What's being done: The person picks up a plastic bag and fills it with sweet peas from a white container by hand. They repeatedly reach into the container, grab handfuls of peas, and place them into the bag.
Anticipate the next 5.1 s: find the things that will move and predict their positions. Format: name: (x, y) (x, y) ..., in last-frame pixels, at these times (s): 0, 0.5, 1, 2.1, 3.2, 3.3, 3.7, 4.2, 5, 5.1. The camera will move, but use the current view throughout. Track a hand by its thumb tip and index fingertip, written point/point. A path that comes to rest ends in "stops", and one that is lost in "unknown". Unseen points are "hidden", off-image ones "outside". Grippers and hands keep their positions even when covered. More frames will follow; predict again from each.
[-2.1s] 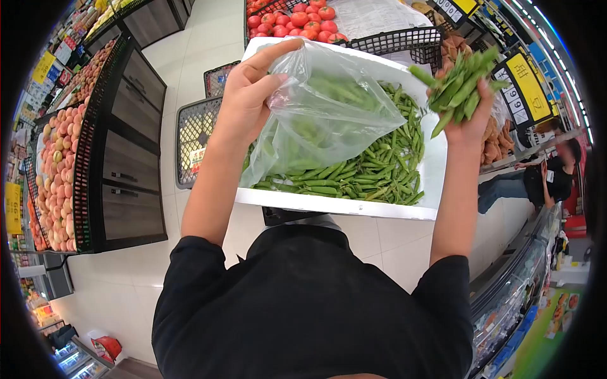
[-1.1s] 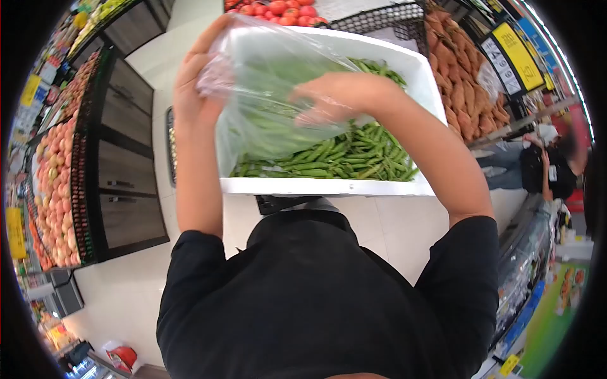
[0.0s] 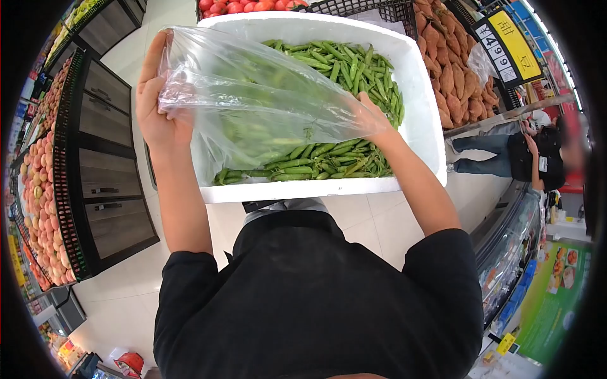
clear plastic bag: (261, 99) (260, 100) (260, 101) (270, 111) (239, 133) (236, 126) (236, 137) (245, 152) (255, 150) (257, 149)
left hand: (164, 75)/(164, 35) (163, 76)/(164, 35) (162, 76)/(162, 35) (231, 89)/(244, 38) (213, 75)/(238, 13) (181, 78)/(198, 18) (159, 161)/(156, 98) (182, 201)/(182, 143) (176, 197)/(167, 138) (176, 195)/(168, 136)
right hand: (341, 129)/(335, 99) (340, 124)/(338, 103) (342, 122)/(344, 98) (425, 58)/(413, 54) (209, 140)/(220, 125) (218, 131)/(232, 111) (360, 96)/(356, 79) (355, 173)/(348, 145) (356, 164)/(341, 145) (363, 164)/(345, 142)

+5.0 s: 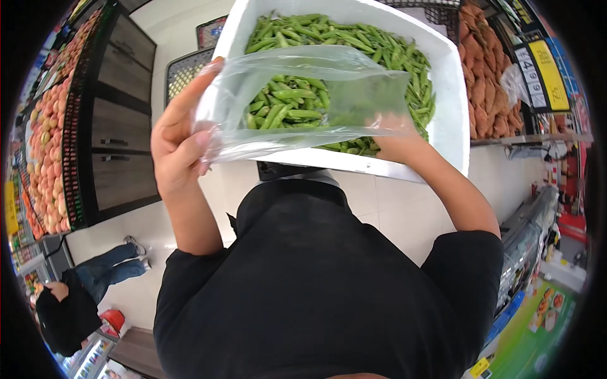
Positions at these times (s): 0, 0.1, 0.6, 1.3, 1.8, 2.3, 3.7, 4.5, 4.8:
clear plastic bag: (303, 102) (305, 102) (304, 103) (323, 96) (328, 94) (310, 111) (325, 78) (301, 71) (291, 70)
handful of green pea pods: hidden hidden hidden (454, 84) (378, 52) (327, 100) hidden hidden hidden
left hand: (204, 136)/(208, 72) (204, 134)/(210, 71) (206, 135)/(211, 71) (246, 86)/(253, 21) (301, 66)/(306, 3) (316, 67)/(333, 19) (208, 65)/(213, 4) (181, 37)/outside (176, 44)/outside
right hand: (384, 149)/(373, 127) (390, 151)/(377, 126) (395, 147)/(375, 120) (446, 90)/(456, 70) (362, 78)/(361, 16) (281, 72)/(274, 84) (452, 80)/(446, 75) (343, 140)/(323, 130) (367, 142)/(354, 134)

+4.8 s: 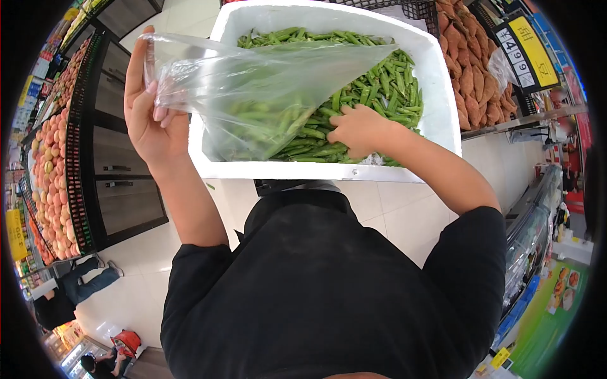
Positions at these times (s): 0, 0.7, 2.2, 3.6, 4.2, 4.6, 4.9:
clear plastic bag: (261, 93) (252, 100) (249, 103) (247, 103) (247, 102) (261, 101) (279, 111)
handful of green pea pods: hidden hidden hidden (351, 144) (345, 131) (372, 80) (400, 70)
left hand: (155, 85)/(146, 37) (157, 86)/(148, 38) (161, 90)/(154, 45) (166, 96)/(155, 55) (164, 99)/(152, 58) (165, 88)/(166, 65) (245, 67)/(257, 31)
right hand: (354, 149)/(341, 143) (323, 158)/(306, 144) (330, 137)/(333, 119) (352, 157)/(347, 138) (358, 147)/(343, 134) (375, 79)/(372, 74) (407, 59)/(394, 57)

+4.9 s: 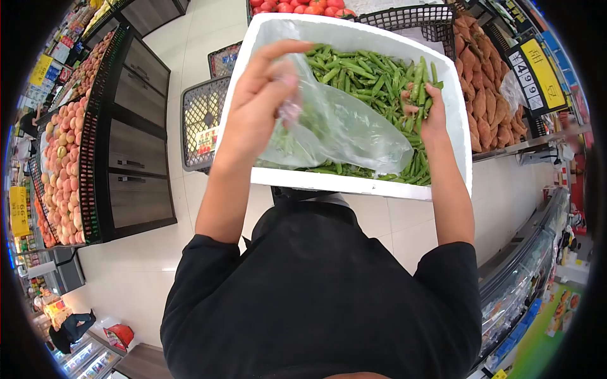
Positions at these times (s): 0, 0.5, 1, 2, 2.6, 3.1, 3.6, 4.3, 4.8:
clear plastic bag: (318, 123) (344, 112) (315, 132) (315, 121) (307, 117) (300, 115) (313, 146) (298, 115) (297, 122)
handful of green pea pods: (419, 93) (400, 69) (351, 152) (356, 119) (392, 105) (335, 129) hidden hidden hidden
left hand: (290, 80)/(303, 47) (343, 65)/(341, 21) (312, 75)/(314, 44) (312, 53)/(314, 34) (274, 54)/(283, 29) (248, 61)/(255, 38) (352, 97)/(371, 92) (219, 77)/(219, 58) (225, 101)/(226, 89)
right hand: (426, 83)/(415, 80) (413, 55)/(377, 49) (362, 161)/(329, 153) (362, 94)/(347, 92) (383, 96)/(383, 85) (329, 159)/(320, 139) (304, 114)/(299, 116) (342, 86)/(334, 81) (344, 149)/(349, 137)

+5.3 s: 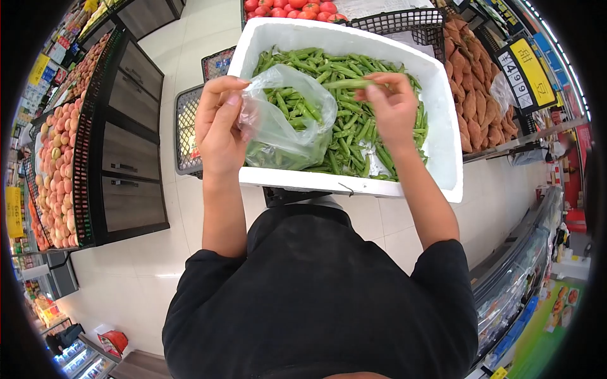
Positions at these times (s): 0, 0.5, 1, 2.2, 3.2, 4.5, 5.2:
clear plastic bag: (287, 118) (286, 121) (302, 116) (338, 119) (345, 130) (334, 128) (307, 106)
left hand: (231, 96)/(240, 83) (222, 93)/(227, 79) (204, 106)/(207, 88) (269, 82)/(265, 61) (320, 249)/(314, 181) (325, 76)/(321, 69) (329, 24)/(326, 51)
right hand: (365, 90)/(367, 85) (337, 109)/(348, 107) (365, 77)/(366, 101) (417, 89)/(417, 106) (386, 175)/(392, 144) (470, 37)/(473, 18) (315, 101)/(315, 79)

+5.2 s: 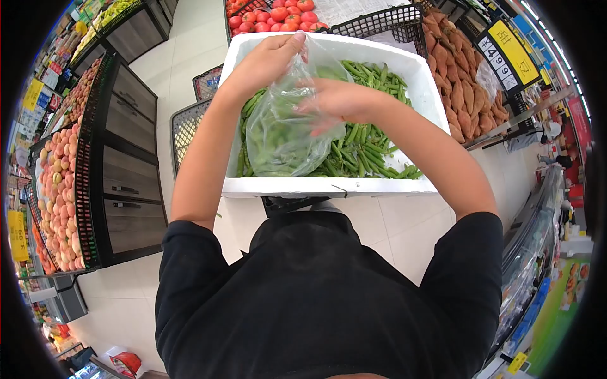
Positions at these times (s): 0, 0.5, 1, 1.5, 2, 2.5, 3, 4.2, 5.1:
clear plastic bag: (292, 114) (290, 108) (304, 102) (384, 108) (404, 132) (406, 137) (410, 140) (410, 139) (412, 134)
left hand: (304, 35)/(304, 60) (233, 65)/(240, 76) (239, 119)/(249, 113) (268, 132)/(269, 101) (319, 165)/(328, 127) (319, 159)/(336, 153) (317, 172)/(338, 153) (303, 178)/(334, 164) (298, 171)/(324, 150)
right hand: (299, 109)/(298, 87) (347, 119)/(364, 133) (398, 78)/(401, 107) (485, 73)/(485, 109) (478, 100)/(475, 120) (487, 102)/(473, 107) (489, 113)/(474, 117) (482, 106)/(474, 121) (461, 124)/(463, 142)

